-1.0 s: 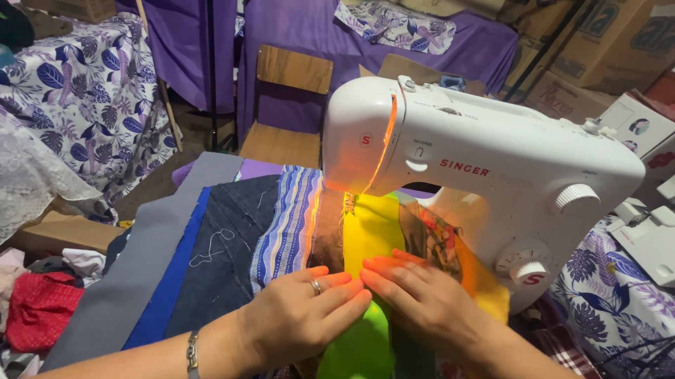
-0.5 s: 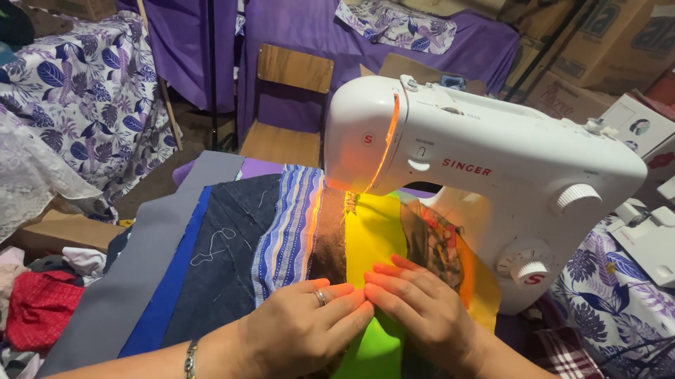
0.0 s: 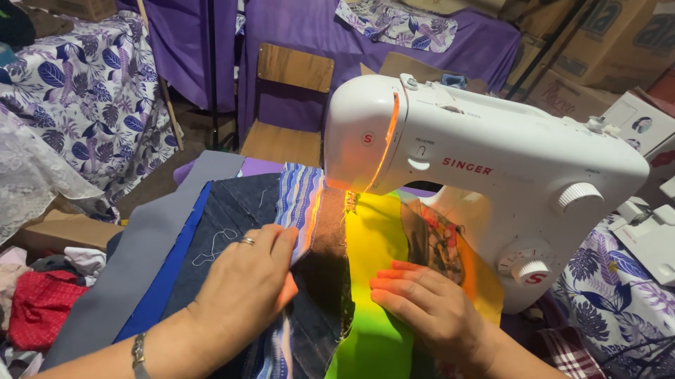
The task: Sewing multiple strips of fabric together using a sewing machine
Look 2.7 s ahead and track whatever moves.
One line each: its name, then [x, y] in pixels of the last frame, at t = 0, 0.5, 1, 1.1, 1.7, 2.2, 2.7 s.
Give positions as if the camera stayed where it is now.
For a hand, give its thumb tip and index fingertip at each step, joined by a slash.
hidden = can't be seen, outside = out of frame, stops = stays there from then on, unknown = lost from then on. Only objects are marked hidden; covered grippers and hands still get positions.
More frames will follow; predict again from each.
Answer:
blue and white striped fabric strip: [295, 240] [252, 276] [233, 277] [235, 281] [94, 256] [203, 278] [209, 305]
left hand: [283, 278]/[291, 239] [246, 264]/[246, 250] [235, 250]/[208, 243] [235, 258]/[208, 249] [122, 256]/[130, 225] [194, 217]/[204, 219] [222, 228]/[215, 216]
right hand: [393, 307]/[375, 296] [396, 313]/[381, 304] [394, 316]/[380, 308] [390, 320]/[378, 311] [389, 319]/[377, 312] [388, 315]/[376, 310] [386, 321]/[373, 315]

